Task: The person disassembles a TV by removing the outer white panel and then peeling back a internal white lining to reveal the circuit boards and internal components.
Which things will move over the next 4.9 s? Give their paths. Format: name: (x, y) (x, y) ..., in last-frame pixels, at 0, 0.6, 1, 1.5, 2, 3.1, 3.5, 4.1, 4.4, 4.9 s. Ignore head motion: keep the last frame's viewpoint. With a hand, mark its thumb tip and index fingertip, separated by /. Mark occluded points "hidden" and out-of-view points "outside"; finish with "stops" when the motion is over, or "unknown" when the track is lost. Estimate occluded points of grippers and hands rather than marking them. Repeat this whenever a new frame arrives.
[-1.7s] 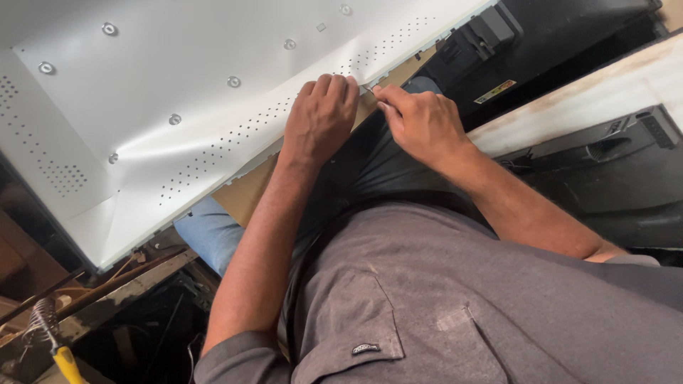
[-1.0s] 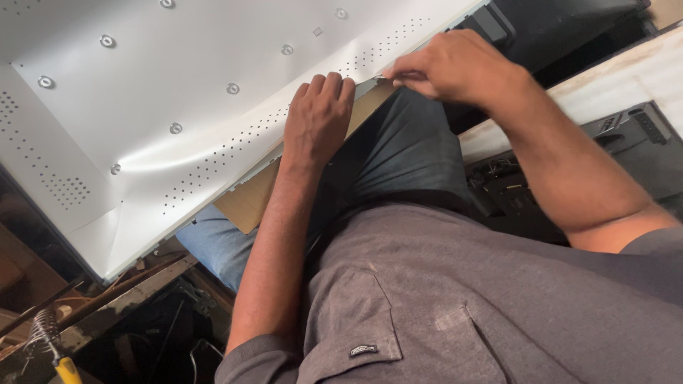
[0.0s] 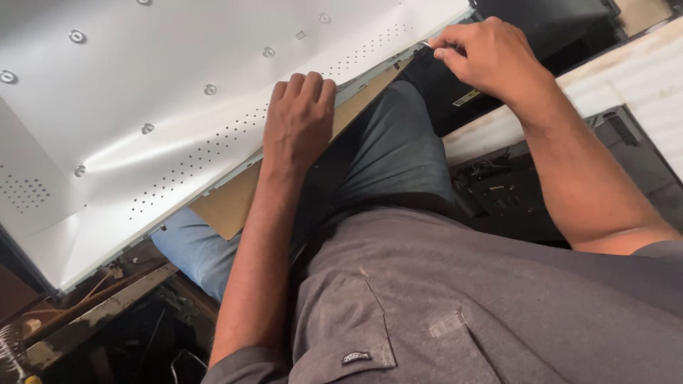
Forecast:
white perforated reflector sheet: (195, 45) (196, 42) (202, 43) (203, 48) (218, 48) (224, 45) (223, 43) (252, 89) (260, 91) (252, 93)
small thin metal tool: (435, 45) (424, 58) (433, 59) (431, 58) (456, 64) (422, 27) outside (418, 60) (408, 16) (408, 15)
grey metal TV chassis with LED strips: (195, 49) (195, 49) (195, 49) (195, 49) (195, 49) (195, 49) (195, 49) (266, 123) (275, 130) (240, 152)
left hand: (325, 97)/(325, 93) (407, 53)/(393, 51) (405, 57)/(399, 58) (399, 63)/(395, 65) (391, 79)/(389, 79) (394, 60)/(384, 44) (184, 171)/(178, 142) (162, 252)/(172, 230) (129, 268)/(124, 281) (150, 278)/outside
right hand: (440, 52)/(439, 44) (425, 65)/(422, 57) (432, 66)/(429, 57) (434, 63)/(433, 55) (457, 69)/(455, 65) (411, 29)/(414, 12) outside (414, 47)/(399, 58) (405, 8)/(392, 19) (417, 12)/(400, 17)

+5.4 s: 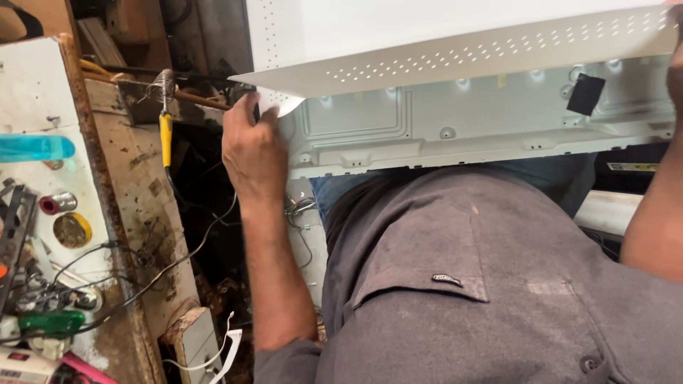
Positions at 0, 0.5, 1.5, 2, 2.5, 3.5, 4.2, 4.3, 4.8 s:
white perforated reflector sheet: (459, 21) (489, 28) (491, 29) (495, 28) (498, 28) (493, 34) (495, 34) stops
small thin metal tool: (677, 67) (669, 90) (629, 159) (639, 167) (643, 166) (628, 169) (635, 157) (638, 154) outside
left hand: (272, 111)/(266, 101) (260, 110)/(260, 91) (270, 125)/(270, 100) (248, 138)/(272, 109) (269, 115)/(283, 101) (269, 17)/(277, 23) (291, 42)/(292, 35) (294, 47)/(288, 42) (259, 26)/(270, 32)
right hand: (681, 36)/(655, 35) (665, 91)/(656, 84) (609, 156)/(608, 154) (618, 158)/(613, 159) (626, 159)/(618, 156) (611, 161)/(605, 156) (623, 148)/(615, 143) (631, 141)/(621, 137) (682, 82)/(675, 89)

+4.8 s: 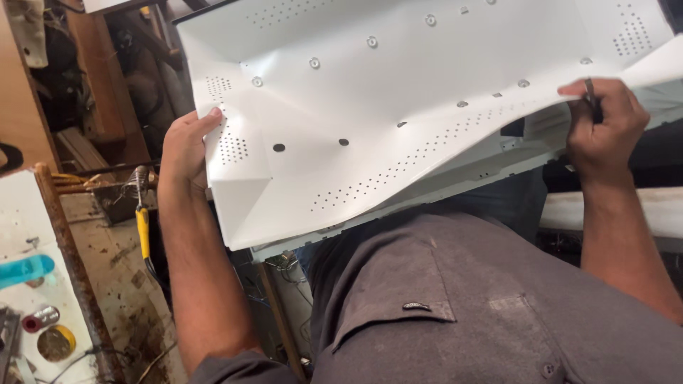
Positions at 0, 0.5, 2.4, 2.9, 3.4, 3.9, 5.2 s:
white perforated reflector sheet: (416, 80) (430, 57) hidden hidden hidden (406, 29) (366, 96)
small thin metal tool: (592, 99) (595, 52) hidden hidden hidden hidden (628, 81)
left hand: (215, 111)/(226, 113) (261, 96)/(230, 54) (282, 97)/(250, 70) (283, 98)/(250, 70) (281, 99)/(249, 71) (445, 130)/(463, 118) (452, 82)/(437, 72)
right hand: (575, 81)/(572, 88) (597, 70)/(587, 56) unknown

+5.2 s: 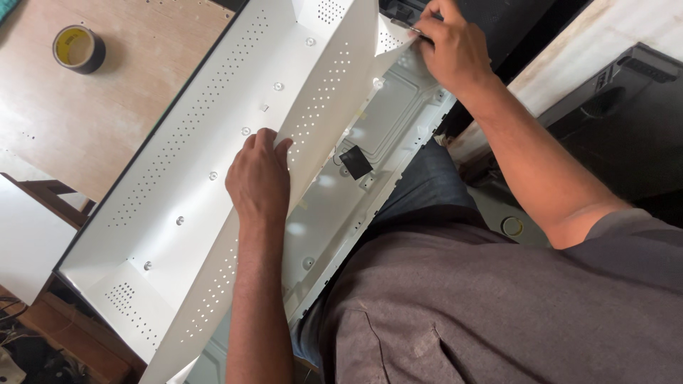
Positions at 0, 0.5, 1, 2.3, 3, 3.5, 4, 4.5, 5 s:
white perforated reflector sheet: (240, 203) (235, 192) (257, 176) (260, 177) (266, 178) (268, 179) (258, 187) stops
small thin metal tool: (409, 28) (407, 32) (410, 31) (420, 43) (430, 49) (384, 38) (376, 34) (392, 26) (390, 35)
left hand: (287, 142)/(272, 145) (285, 148)/(282, 113) (390, 78)/(387, 47) (365, 57)/(342, 62) (391, 72)/(382, 59) (386, 73)/(380, 68) (392, 89)/(393, 80) (404, 104)/(395, 87) (402, 98)/(398, 90)
right hand: (417, 40)/(415, 29) (414, 34)/(409, 29) (414, 42)/(408, 24) (415, 48)/(417, 27) (421, 56)/(427, 39) (387, 30)/(390, 30) (373, 32)/(367, 24) (377, 41)/(397, 32) (372, 54)/(383, 35)

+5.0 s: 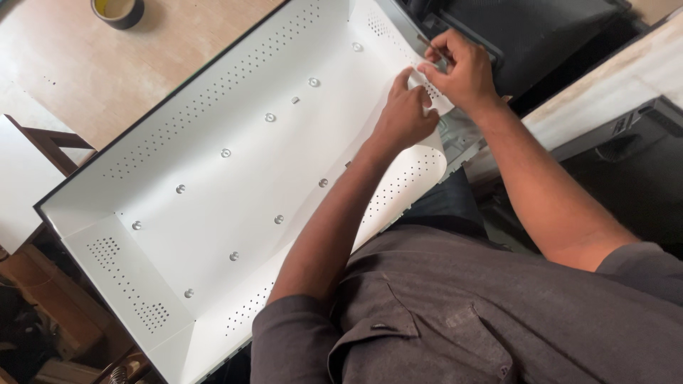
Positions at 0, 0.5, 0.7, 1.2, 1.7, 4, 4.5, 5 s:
white perforated reflector sheet: (274, 167) (272, 168) (273, 167) (272, 166) (274, 168) (194, 114) (190, 109) (179, 91)
small thin metal tool: (433, 48) (424, 56) (407, 40) hidden hidden (349, 249) (340, 234) (350, 229)
left hand: (431, 111)/(428, 102) (401, 158)/(383, 128) (428, 211)/(385, 151) (435, 185)/(403, 147) (436, 188)/(392, 131) outside/(198, 15) (232, 50)/(201, 29) outside/(206, 7)
right hand: (412, 63)/(427, 46) (428, 73)/(433, 35) (415, 67)/(413, 25) (413, 83)/(415, 80) (401, 61)/(401, 65) (363, 260)/(353, 241) (356, 262)/(336, 233) (361, 264)/(344, 244)

